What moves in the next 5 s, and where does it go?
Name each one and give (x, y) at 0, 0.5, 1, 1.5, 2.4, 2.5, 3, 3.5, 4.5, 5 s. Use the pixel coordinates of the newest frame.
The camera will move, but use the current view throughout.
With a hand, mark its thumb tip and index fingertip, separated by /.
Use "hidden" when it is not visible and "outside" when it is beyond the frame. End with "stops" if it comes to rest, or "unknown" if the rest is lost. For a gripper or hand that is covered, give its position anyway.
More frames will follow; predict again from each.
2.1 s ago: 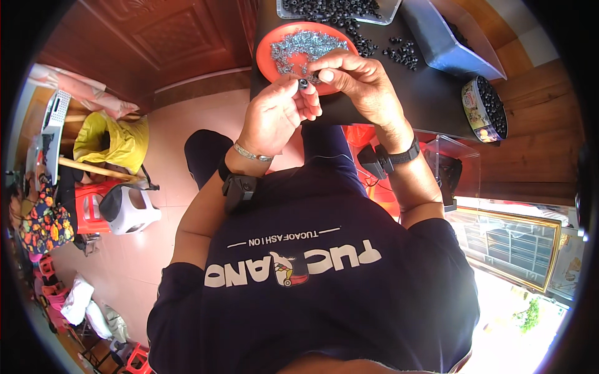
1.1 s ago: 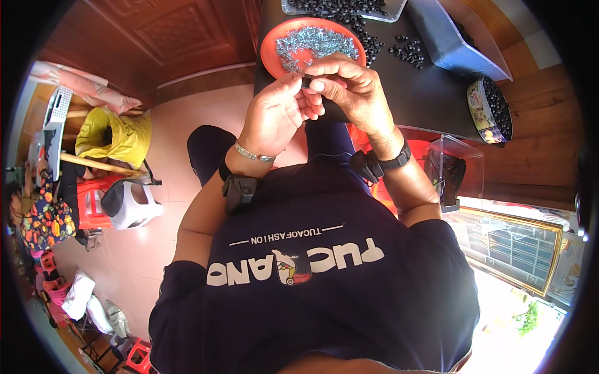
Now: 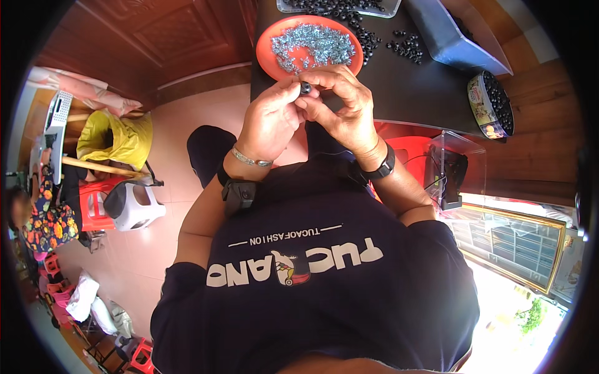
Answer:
small black plastic cap: (305, 88) (302, 91) (298, 89) (313, 77) hidden hidden hidden hidden hidden hidden
left hand: (289, 83)/(312, 82) (290, 84)/(308, 83) (288, 90)/(301, 83) (287, 89)/(306, 87) (279, 86)/(295, 93) (279, 87)/(295, 93) unknown
right hand: (303, 103)/(304, 78) (301, 99)/(306, 81) (303, 97)/(302, 81) (328, 79)/(328, 68) (402, 33)/(397, 27) (400, 34)/(396, 29) (394, 33)/(395, 31) (405, 31)/(404, 27) (313, 90)/(302, 74) (299, 97)/(295, 78)

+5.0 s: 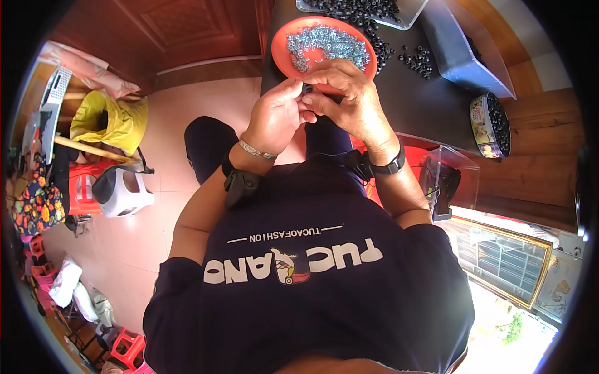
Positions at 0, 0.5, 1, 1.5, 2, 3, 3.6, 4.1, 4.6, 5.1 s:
small black plastic cap: (308, 89) (308, 91) (302, 86) (303, 88) (305, 89) (302, 88) (303, 88) (301, 87) (329, 31) outside
left hand: (294, 82)/(314, 81) (297, 87)/(315, 88) (292, 84)/(304, 90) (293, 85)/(303, 92) (294, 86)/(305, 93) (292, 86)/(302, 91) (291, 85)/(303, 91) (292, 85)/(306, 90) (320, 59)/(338, 67) outside
right hand: (312, 99)/(311, 79) (315, 99)/(312, 85) (338, 56)/(334, 47) (330, 59)/(323, 53) (320, 60)/(314, 57) (336, 56)/(333, 50) (333, 62)/(327, 55) (308, 89)/(307, 86) (337, 75)/(340, 67) (378, 6)/outside

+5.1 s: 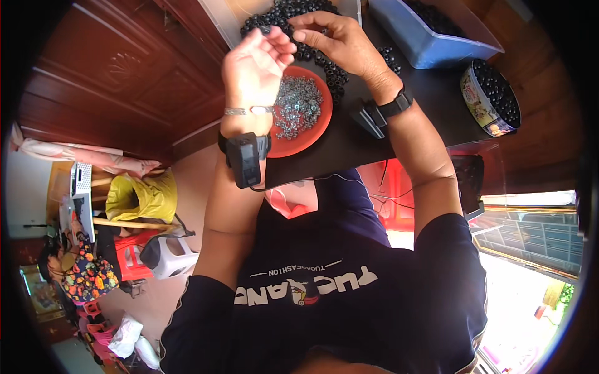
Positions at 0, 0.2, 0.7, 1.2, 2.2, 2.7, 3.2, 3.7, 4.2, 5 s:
small black plastic cap: (265, 30) (237, 17) (253, 28) (266, 34) (308, 41) (309, 42) (307, 44) (307, 45) (303, 43) (299, 44)
left hand: (252, 31)/(272, 32) (226, 21)/(247, 19) (243, 30)/(261, 30) (255, 35)/(272, 37) (295, 39)/(313, 45) (299, 41)/(313, 47) (299, 43)/(308, 49) (300, 43)/(308, 49) (294, 42)/(303, 43) (292, 42)/(302, 40)
right hand: (298, 40)/(295, 30) (303, 67)/(302, 58) (311, 63)/(311, 57) (351, 59)/(347, 53) (324, 33)/(313, 30) (319, 32)/(315, 31) (313, 40)/(312, 39) (313, 40)/(314, 39) (308, 52)/(309, 36) (305, 52)/(305, 41)

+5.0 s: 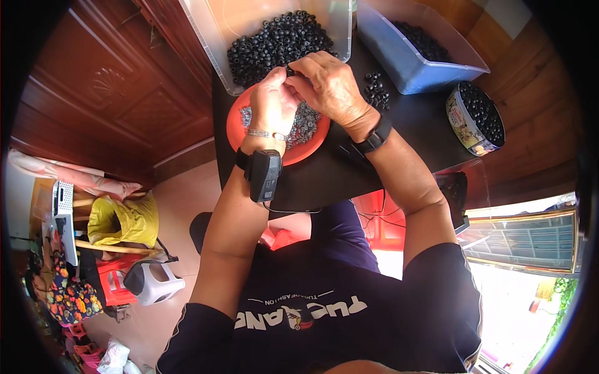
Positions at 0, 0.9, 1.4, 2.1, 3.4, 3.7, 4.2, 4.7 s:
small black plastic cap: hidden hidden hidden hidden (302, 70) (303, 71) (291, 65) (265, 63)
left hand: (282, 68)/(293, 66) (269, 67)/(283, 71) (275, 68)/(287, 73) (274, 69)/(286, 73) (293, 69)/(300, 73) (292, 69)/(302, 72) (281, 64)/(293, 67) (257, 62)/(270, 66)
right hand: (296, 80)/(297, 68) (340, 47)/(341, 40) (318, 81)/(315, 75) (339, 85)/(340, 78) (305, 80)/(301, 65) (306, 80)/(305, 69) (302, 77)/(302, 63) (310, 89)/(306, 80)

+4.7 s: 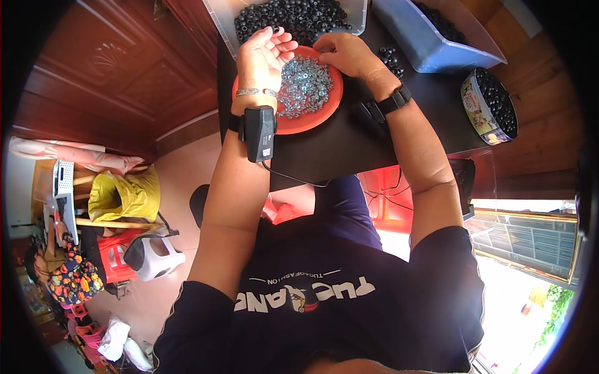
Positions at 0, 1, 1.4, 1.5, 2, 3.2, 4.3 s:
small black plastic cap: (275, 29) (266, 33) (265, 33) (267, 32) (267, 33) (311, 37) (304, 40)
left hand: (267, 27)/(280, 32) (257, 31)/(272, 35) (257, 31)/(272, 35) (258, 31)/(273, 35) (258, 32)/(274, 36) (299, 34)/(313, 39) (295, 34)/(310, 38)
right hand: (322, 58)/(318, 49) (309, 76)/(309, 72) (310, 96)/(305, 90) (312, 92)/(307, 87) (309, 90)/(307, 86) (319, 31)/(313, 31) (314, 46)/(311, 35)

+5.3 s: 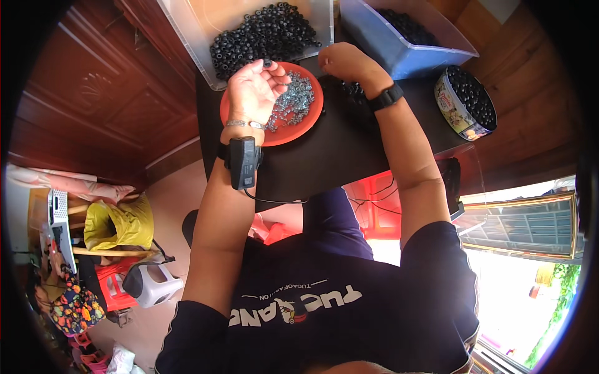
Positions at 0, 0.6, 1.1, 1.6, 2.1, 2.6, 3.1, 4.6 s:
small black plastic cap: (267, 63) (291, 63) (290, 65) (283, 61) (283, 62) (286, 61) (283, 64) hidden
left hand: (258, 61)/(271, 68) (279, 62)/(293, 68) (279, 63)/(295, 69) (274, 62)/(289, 64) (273, 61)/(286, 63) (276, 62)/(284, 62) (272, 61)/(281, 63) (261, 63)/(273, 66)
right hand: (322, 68)/(325, 64) (297, 49)/(291, 45) (292, 53)/(286, 53) (287, 64)/(288, 55) (289, 65)/(287, 55) (288, 70)/(288, 53) (286, 72)/(284, 60) (339, 82)/(338, 77)

